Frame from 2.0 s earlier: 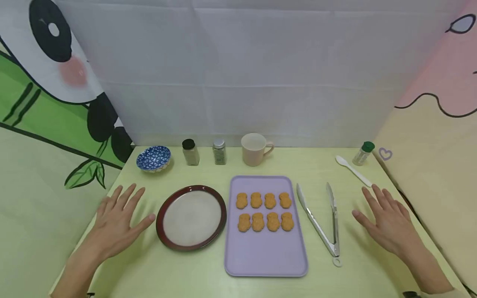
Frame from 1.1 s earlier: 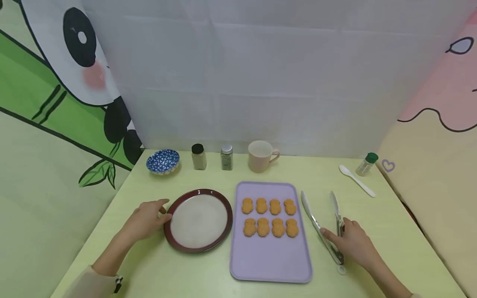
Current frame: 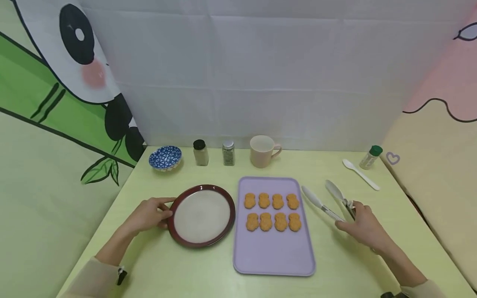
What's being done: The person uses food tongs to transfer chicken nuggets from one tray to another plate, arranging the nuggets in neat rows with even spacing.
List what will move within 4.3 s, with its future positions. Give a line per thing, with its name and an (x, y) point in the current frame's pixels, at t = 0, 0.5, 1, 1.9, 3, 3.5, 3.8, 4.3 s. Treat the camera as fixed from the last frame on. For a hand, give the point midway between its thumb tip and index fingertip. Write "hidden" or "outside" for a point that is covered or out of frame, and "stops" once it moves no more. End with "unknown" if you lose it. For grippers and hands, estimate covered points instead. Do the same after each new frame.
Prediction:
metal food tongs: (338, 212) (316, 191) (291, 192) (279, 191) (218, 192) (216, 194) (216, 194) (252, 187)
chicken nugget: (250, 200) (250, 200) (250, 200) (250, 199) (192, 200) (188, 202) stops
right hand: (334, 213) (309, 193) (285, 192) (275, 189) (214, 191) (213, 197) (212, 194) (249, 186)

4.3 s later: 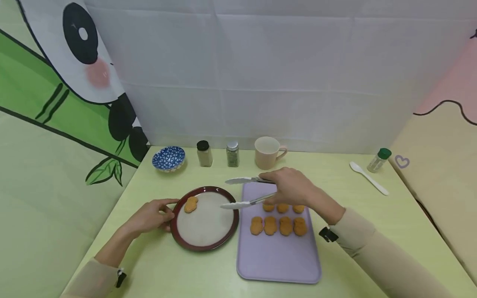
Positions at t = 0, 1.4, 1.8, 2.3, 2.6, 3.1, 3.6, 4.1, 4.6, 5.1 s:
metal food tongs: (257, 190) (300, 196) (282, 189) (239, 193) (231, 194) (229, 195) (237, 194) (289, 186) (315, 196) (313, 198)
chicken nugget: (268, 206) (269, 202) (252, 193) (212, 199) (205, 201) stops
right hand: (254, 190) (295, 195) (279, 189) (235, 191) (227, 194) (226, 195) (233, 193) (287, 185) (312, 194) (311, 197)

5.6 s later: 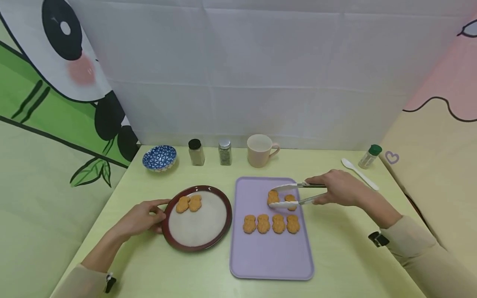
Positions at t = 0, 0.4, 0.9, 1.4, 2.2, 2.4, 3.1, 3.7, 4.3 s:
metal food tongs: (304, 193) (269, 186) (238, 194) (234, 195) (267, 188) (294, 189) (321, 195) (321, 195) (268, 188)
chicken nugget: (274, 198) (238, 193) (210, 201) stops
chicken nugget: (291, 202) (291, 202) (291, 202) (291, 202) (291, 202) (291, 202) (291, 202) (290, 198) (238, 195)
right hand: (302, 193) (268, 187) (234, 193) (231, 194) (264, 188) (289, 188) (319, 195) (318, 194) (265, 188)

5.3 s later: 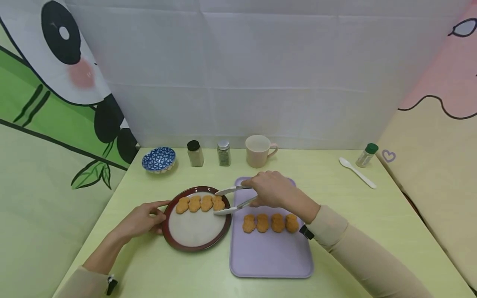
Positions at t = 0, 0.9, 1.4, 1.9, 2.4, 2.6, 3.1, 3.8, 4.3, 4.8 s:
metal food tongs: (243, 196) (279, 210) (278, 217) (275, 214) (225, 206) (209, 211) (203, 217) (223, 212) (283, 214) (295, 219)
chicken nugget: (249, 223) (249, 223) (249, 222) (245, 219) (196, 215) (181, 220) (177, 225) stops
right hand: (240, 197) (275, 208) (276, 216) (273, 212) (222, 207) (207, 211) (201, 219) (220, 209) (278, 213) (293, 218)

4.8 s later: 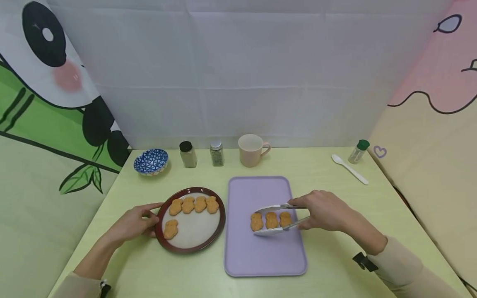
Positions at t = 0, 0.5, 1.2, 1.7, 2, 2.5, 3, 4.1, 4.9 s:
metal food tongs: (288, 217) (283, 212) (223, 213) (212, 217) (212, 218) (232, 212) (287, 211) (300, 212) (232, 215)
chicken nugget: (256, 221) (251, 217) (193, 221) (183, 225) stops
chicken nugget: (271, 221) (271, 221) (271, 221) (271, 221) (271, 221) (271, 221) (271, 221) (268, 217) (202, 221)
right hand: (286, 216) (280, 211) (221, 213) (210, 218) (209, 219) (230, 210) (283, 209) (298, 212) (230, 214)

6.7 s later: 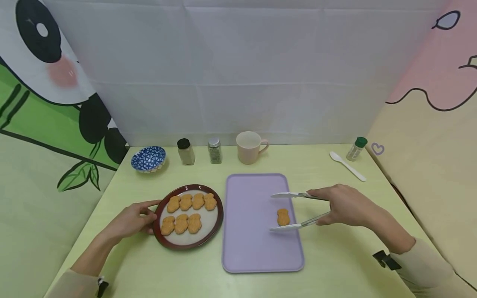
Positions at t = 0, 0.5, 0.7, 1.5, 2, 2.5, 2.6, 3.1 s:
metal food tongs: (306, 209) (316, 212) (315, 212) (281, 204) (241, 211) (235, 213) (235, 213) (242, 208)
chicken nugget: (283, 218) (284, 217) (284, 216) (248, 208) (212, 217) (207, 220) stops
right hand: (305, 207) (314, 212) (314, 212) (279, 205) (239, 211) (233, 215) (233, 215) (240, 207)

